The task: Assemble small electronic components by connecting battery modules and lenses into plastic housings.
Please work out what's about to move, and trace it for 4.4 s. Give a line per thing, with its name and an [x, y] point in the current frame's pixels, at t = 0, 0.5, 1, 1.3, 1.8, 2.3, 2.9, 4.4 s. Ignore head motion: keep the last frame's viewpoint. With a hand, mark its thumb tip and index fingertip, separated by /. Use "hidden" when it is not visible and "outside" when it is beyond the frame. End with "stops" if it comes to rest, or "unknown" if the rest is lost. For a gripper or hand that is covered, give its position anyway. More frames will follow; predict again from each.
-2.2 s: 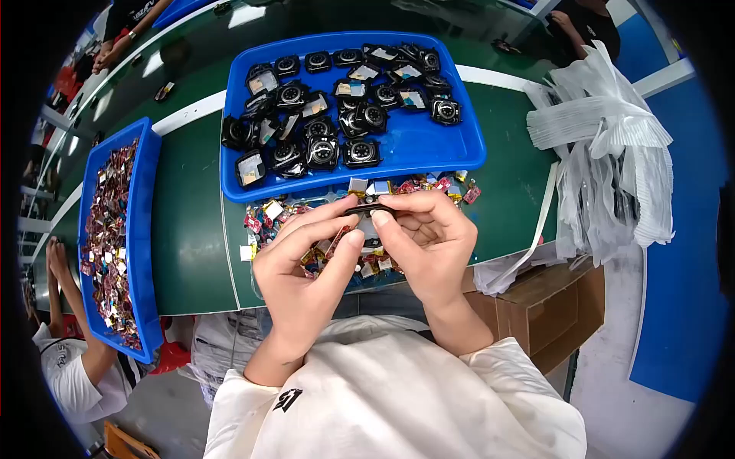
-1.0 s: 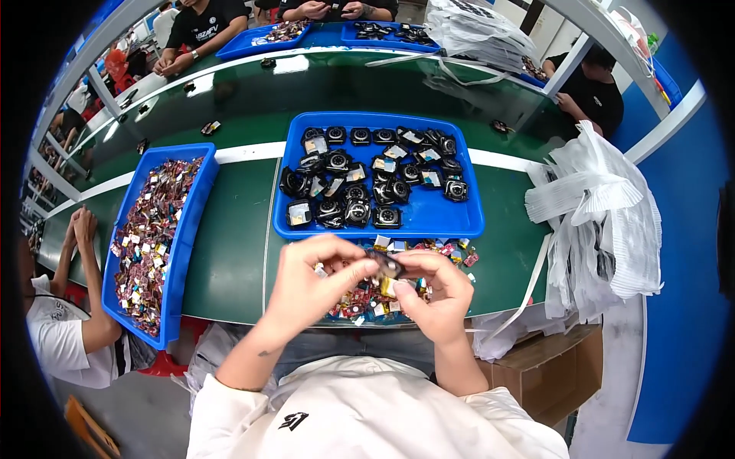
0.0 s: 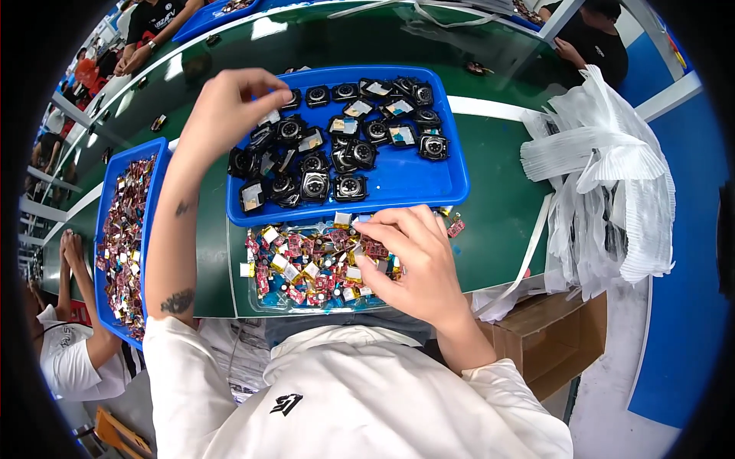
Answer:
black plastic watch housing: [275, 124] [258, 75] stops
red circuit board with battery: hidden [353, 221] [325, 234] [332, 248] [336, 272] [336, 271] [344, 284] [292, 274]
left hand: [285, 97]/[281, 94] [338, 239]/[335, 215] [330, 243]/[310, 235] [333, 253]/[307, 242] [315, 270]/[337, 262] [338, 288]/[338, 259] [339, 288]/[338, 280] [308, 274]/[308, 272]
right hand: [366, 256]/[368, 229] [367, 216]/[361, 199] [338, 248]/[337, 236] [342, 259]/[343, 250] [365, 246]/[363, 239] [348, 269]/[341, 250] [353, 274]/[359, 267] [374, 148]/[375, 130]

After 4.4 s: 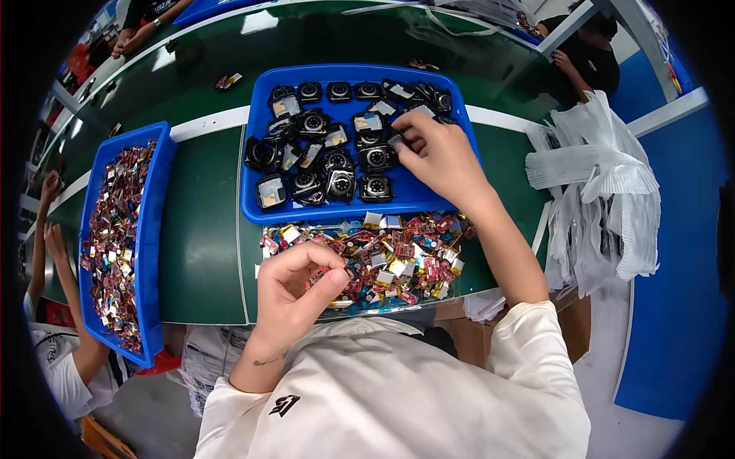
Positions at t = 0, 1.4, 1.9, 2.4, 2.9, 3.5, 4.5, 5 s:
black plastic watch housing: [397, 143] [380, 239] [388, 230] [395, 224] [401, 228] [402, 231] [398, 238] [393, 183]
red circuit board with battery: [325, 275] [332, 244] [353, 231] [368, 231] [374, 236] [381, 247] [378, 248] [393, 209]
left hand: [344, 275]/[342, 273] [360, 238]/[353, 237] [361, 235]/[353, 222] [363, 246]/[360, 223] [367, 252]/[365, 225] [372, 261]/[369, 250] [369, 254]/[364, 247] [358, 254]/[342, 248]
right hand: [397, 150]/[399, 132] [370, 244]/[361, 221] [388, 226]/[376, 209] [395, 218]/[386, 197] [393, 222]/[387, 205] [393, 236]/[391, 222] [387, 253]/[389, 230] [404, 186]/[396, 167]

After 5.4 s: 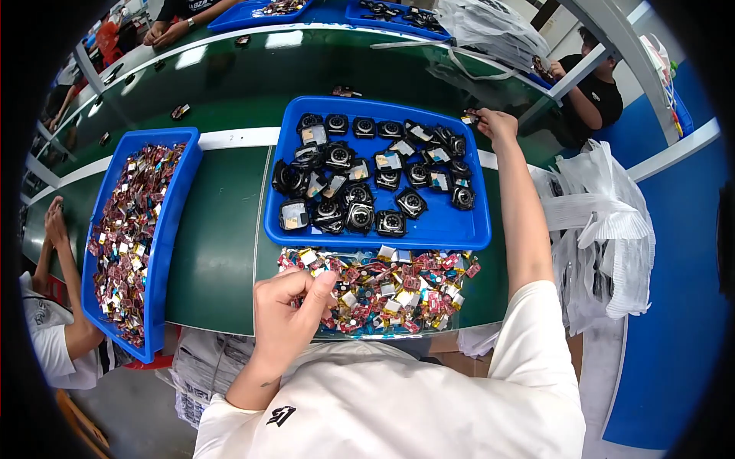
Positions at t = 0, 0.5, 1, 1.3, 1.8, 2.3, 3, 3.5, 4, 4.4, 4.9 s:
red circuit board with battery: hidden hidden [380, 276] [377, 271] [382, 282] [384, 284] [405, 300] [400, 305] [398, 315] [362, 295] [352, 300]
left hand: [331, 275]/[328, 298] [359, 274]/[357, 259] [370, 280]/[367, 271] [360, 279]/[353, 265] [377, 291]/[382, 261] [376, 300]/[385, 275] [397, 325]/[389, 294] [396, 325]/[395, 298] [392, 319]/[389, 311] [367, 299]/[366, 294] [366, 302]/[365, 297]
right hand: [479, 107]/[480, 111] [468, 174]/[463, 187] [392, 286]/[394, 268] [397, 279]/[402, 266] [393, 284]/[403, 277] [398, 293]/[405, 274] [409, 297]/[409, 286] [410, 302]/[412, 294] [414, 305]/[411, 307] [438, 254]/[424, 236] [430, 206]/[408, 189]

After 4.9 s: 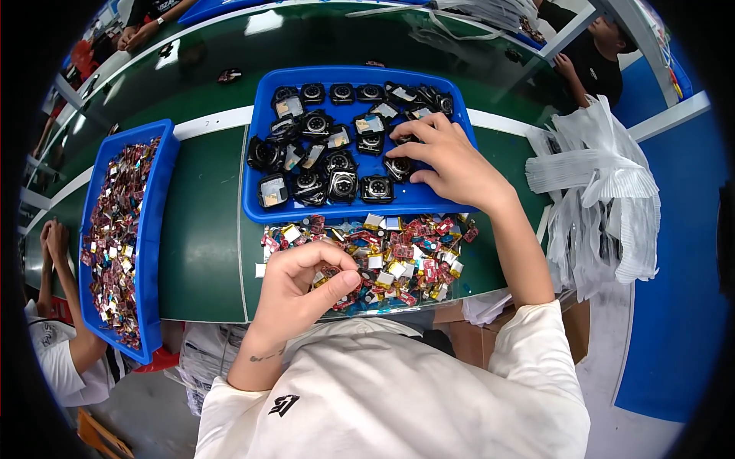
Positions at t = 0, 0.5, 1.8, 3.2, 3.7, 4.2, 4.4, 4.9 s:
black plastic watch housing: [400, 165] [463, 143] [392, 240] [394, 241] [394, 251] [478, 96] [478, 78] [456, 75]
red circuit board with battery: [340, 275] [334, 277] [345, 247] [374, 253] [379, 251] [462, 101] [467, 80] hidden
left hand: [355, 277]/[354, 272] [354, 279]/[353, 274] [370, 235]/[366, 236] [367, 263]/[362, 253] [372, 249]/[357, 250] [230, 238]/[238, 255] [206, 249]/[223, 271] [302, 232]/[300, 212]
right hand: [420, 170]/[395, 154] [481, 131]/[458, 127] [383, 246]/[374, 216] [394, 234]/[387, 214] [387, 255]/[388, 231] [475, 95]/[473, 88] [481, 77]/[483, 78] [481, 72]/[477, 75]

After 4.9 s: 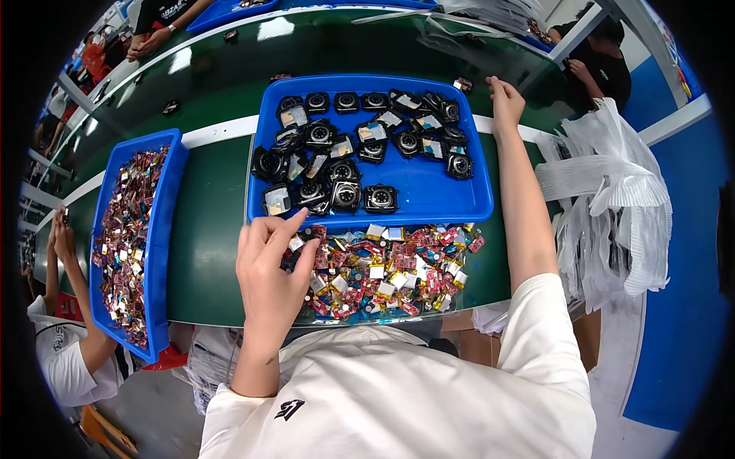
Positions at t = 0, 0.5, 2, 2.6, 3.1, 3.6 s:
red circuit board with battery: hidden [322, 240] [299, 208] [323, 235] [315, 241] [293, 254]
left hand: [307, 243]/[304, 224] [316, 246]/[306, 242] [314, 230]/[301, 207] [325, 243]/[320, 231] [318, 244]/[317, 240] [292, 260]/[295, 258]
right hand: [489, 77]/[485, 80] [368, 157]/[351, 150] [329, 226]/[329, 208] [330, 220]/[333, 223] [330, 221]/[329, 226] [349, 228]/[357, 223]

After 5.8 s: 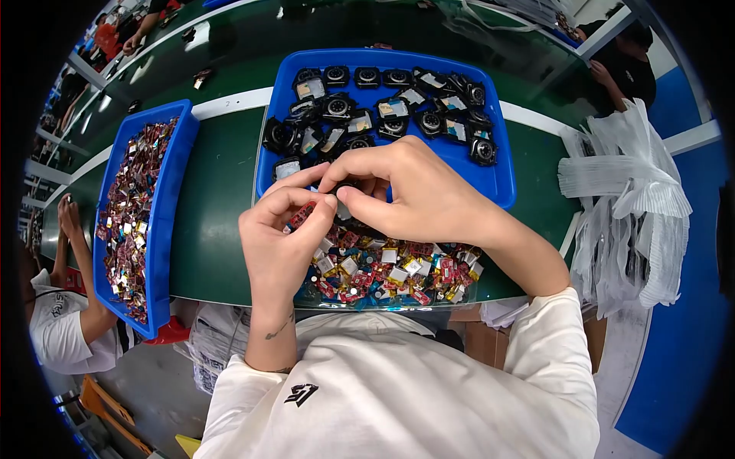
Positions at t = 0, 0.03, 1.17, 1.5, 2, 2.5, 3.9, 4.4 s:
black plastic watch housing: [350, 192] [350, 191] [341, 192] [346, 153] [490, 67] [462, 62] stops
red circuit board with battery: [305, 215] [305, 214] [327, 200] [353, 167] [486, 66] hidden hidden hidden
left hand: [330, 199]/[329, 197] [331, 199]/[329, 196] [327, 209]/[301, 208] [323, 217]/[297, 219] [315, 237]/[304, 250] [368, 228]/[364, 219] [379, 249]/[377, 236] [389, 247]/[383, 229]
right hand: [345, 198]/[331, 188] [344, 196]/[330, 187] [342, 199]/[330, 178] [370, 143]/[359, 129] [493, 68]/[495, 68] [423, 194]/[418, 172] [409, 238]/[416, 229] [412, 244]/[410, 229]

